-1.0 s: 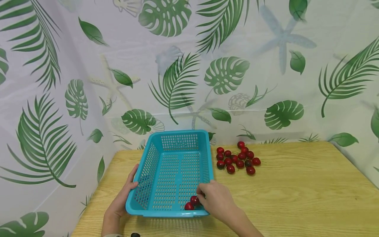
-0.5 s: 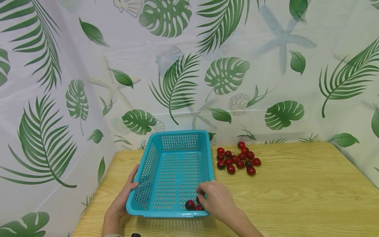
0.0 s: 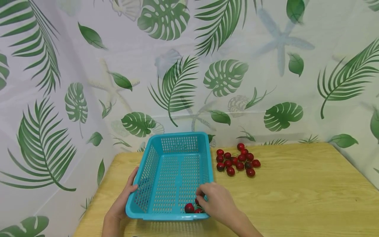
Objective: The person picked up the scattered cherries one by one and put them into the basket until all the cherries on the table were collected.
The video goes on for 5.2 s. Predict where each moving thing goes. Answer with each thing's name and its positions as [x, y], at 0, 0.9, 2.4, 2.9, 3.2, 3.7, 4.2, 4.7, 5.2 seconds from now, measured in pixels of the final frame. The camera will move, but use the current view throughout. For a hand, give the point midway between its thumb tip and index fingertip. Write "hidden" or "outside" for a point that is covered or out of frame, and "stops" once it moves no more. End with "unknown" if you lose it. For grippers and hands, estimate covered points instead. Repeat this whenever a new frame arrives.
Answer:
right hand: [202, 191] [232, 167] [250, 171] [250, 173] [255, 173] [258, 169] [255, 173] stops

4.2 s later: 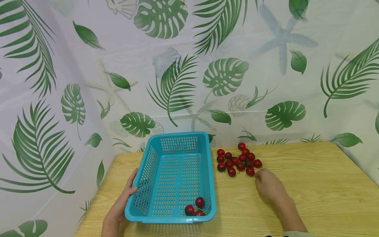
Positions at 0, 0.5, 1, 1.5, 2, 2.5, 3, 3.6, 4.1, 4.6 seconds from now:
red cherry: [250, 171] [250, 171] [251, 171] [251, 172] [248, 166] [230, 164] [207, 167] [182, 181] [178, 191] [184, 201]
right hand: [256, 173] [257, 175] [255, 173] [257, 173] [253, 167] [238, 165] [218, 166] [196, 176] [192, 185] [195, 191]

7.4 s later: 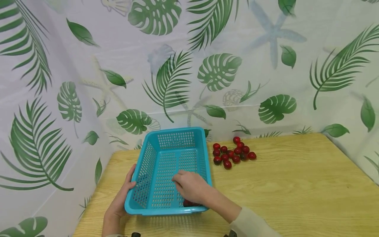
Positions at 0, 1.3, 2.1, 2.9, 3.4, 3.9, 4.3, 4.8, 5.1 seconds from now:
red cherry: [252, 155] [252, 155] [252, 155] [252, 155] [252, 156] [257, 154] [256, 153] [243, 145] [232, 143]
right hand: [181, 178] [237, 149] [259, 151] [260, 151] [259, 156] [263, 155] [261, 151] [250, 144] [241, 142]

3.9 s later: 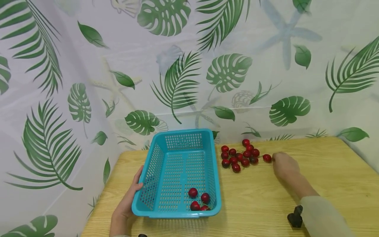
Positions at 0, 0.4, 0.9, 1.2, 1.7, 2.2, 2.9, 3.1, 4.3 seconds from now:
red cherry: [267, 158] [266, 157] [253, 148] [242, 146] [224, 153] [208, 162] [194, 170] [190, 173] [193, 183]
right hand: [273, 159] [272, 155] [260, 147] [251, 145] [234, 151] [219, 158] [206, 165] [203, 166] [203, 174]

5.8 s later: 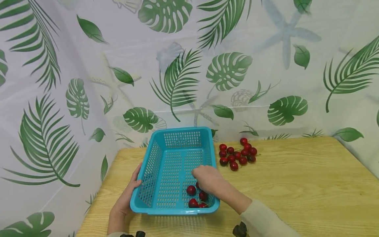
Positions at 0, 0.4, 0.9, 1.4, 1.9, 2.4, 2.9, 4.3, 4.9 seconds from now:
right hand: [202, 174] [201, 172] [199, 171] [197, 164] [208, 157] [229, 151] [247, 152] [255, 155] [257, 158]

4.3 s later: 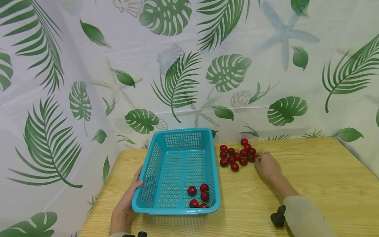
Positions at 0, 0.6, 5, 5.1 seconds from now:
dark red cherry: [251, 158] [249, 161] [201, 161] [198, 162]
right hand: [256, 156] [258, 158] [214, 155] [212, 155]

